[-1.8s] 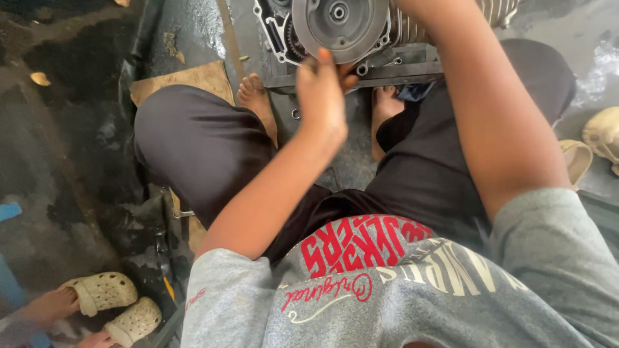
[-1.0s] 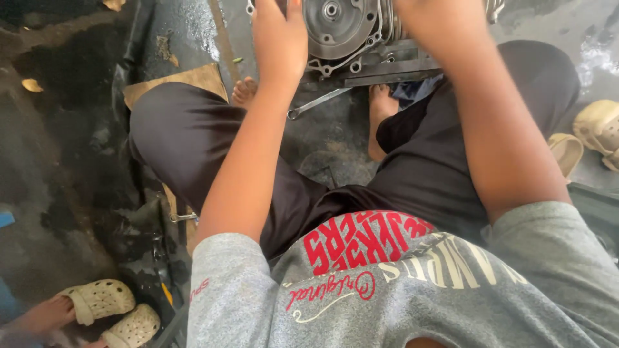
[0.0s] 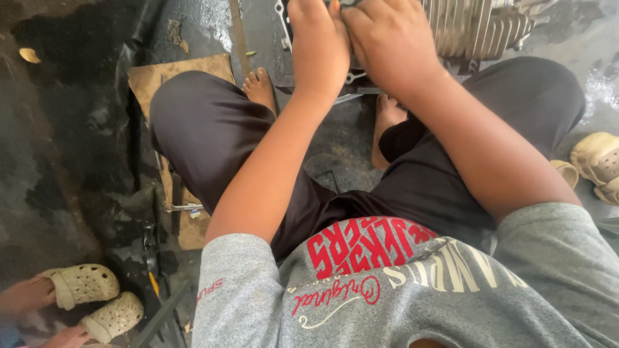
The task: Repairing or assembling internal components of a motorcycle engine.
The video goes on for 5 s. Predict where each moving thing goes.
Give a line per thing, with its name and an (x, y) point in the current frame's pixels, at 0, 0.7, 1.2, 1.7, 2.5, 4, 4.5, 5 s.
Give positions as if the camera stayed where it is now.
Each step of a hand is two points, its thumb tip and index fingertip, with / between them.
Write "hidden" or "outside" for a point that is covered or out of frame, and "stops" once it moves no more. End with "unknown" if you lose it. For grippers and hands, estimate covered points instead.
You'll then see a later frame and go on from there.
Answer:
round grey metal flywheel rotor: (350, 24) (368, 14) (370, 14) (371, 24) (364, 23) (372, 20) (366, 22) (349, 19)
left hand: (337, 1)/outside (335, 3)/outside (338, 6)/outside (396, 86)/(390, 76) (322, 49)/(332, 56) (373, 75)/(380, 96) (340, 39)/(332, 47) (331, 38)/(338, 53)
right hand: (354, 29)/(351, 20) (375, 40)/(371, 20) (377, 43)/(362, 26) (356, 23)/(385, 29) (380, 42)/(373, 27) (367, 30)/(376, 18) (371, 41)/(375, 31) (338, 16)/(371, 18)

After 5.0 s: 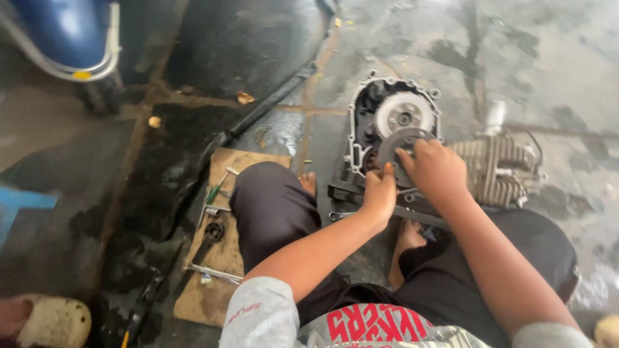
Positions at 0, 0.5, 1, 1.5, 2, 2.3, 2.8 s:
left hand: (390, 164)/(391, 175) (389, 157)/(382, 156) (393, 160)/(388, 160) (394, 161)/(387, 161) (391, 161)/(388, 161) (386, 157)/(388, 162) (415, 213)/(418, 216)
right hand: (400, 153)/(421, 160) (414, 167)/(418, 155) (419, 163)/(416, 156) (411, 171)/(411, 157) (402, 156)/(417, 160) (404, 153)/(427, 167) (398, 169)/(422, 161)

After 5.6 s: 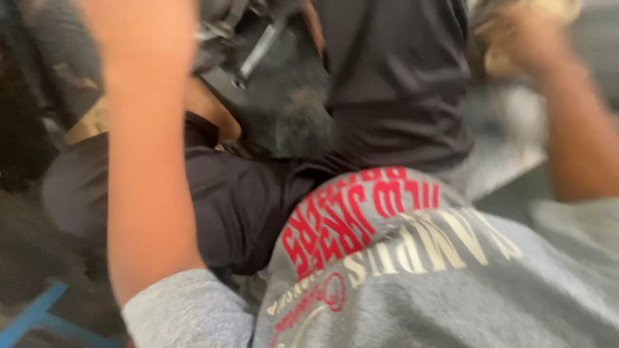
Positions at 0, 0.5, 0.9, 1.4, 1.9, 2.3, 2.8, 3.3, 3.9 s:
round grey metal flywheel rotor: hidden hidden hidden outside outside outside outside outside (206, 7)

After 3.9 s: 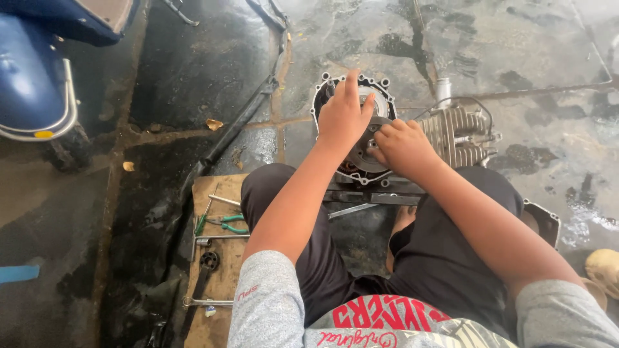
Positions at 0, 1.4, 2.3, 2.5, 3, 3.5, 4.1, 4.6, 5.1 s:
left hand: (372, 95)/(355, 69) (375, 111)/(361, 97) (372, 107)/(358, 91) (372, 108)/(358, 93) (373, 109)/(359, 96) (375, 109)/(361, 95) (375, 111)/(362, 97) stops

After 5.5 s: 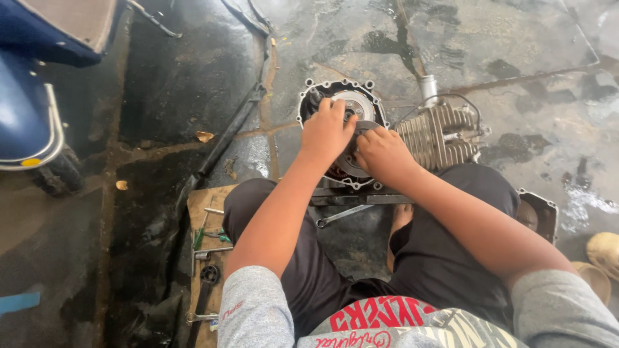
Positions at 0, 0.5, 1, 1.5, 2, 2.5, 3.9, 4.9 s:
left hand: (354, 118)/(340, 106) (355, 120)/(343, 110) (355, 122)/(347, 120) (339, 144)/(329, 143) (354, 165)/(341, 171) (345, 131)/(330, 132) (343, 152)/(342, 163) (338, 152)/(340, 158)

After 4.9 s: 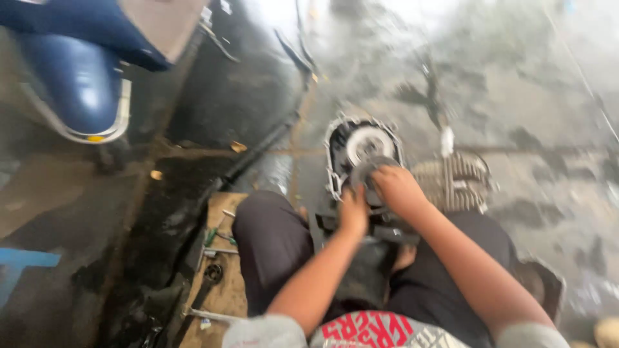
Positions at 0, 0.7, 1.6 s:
left hand: (357, 181)/(358, 187) (354, 175)/(354, 186) (354, 165)/(357, 175)

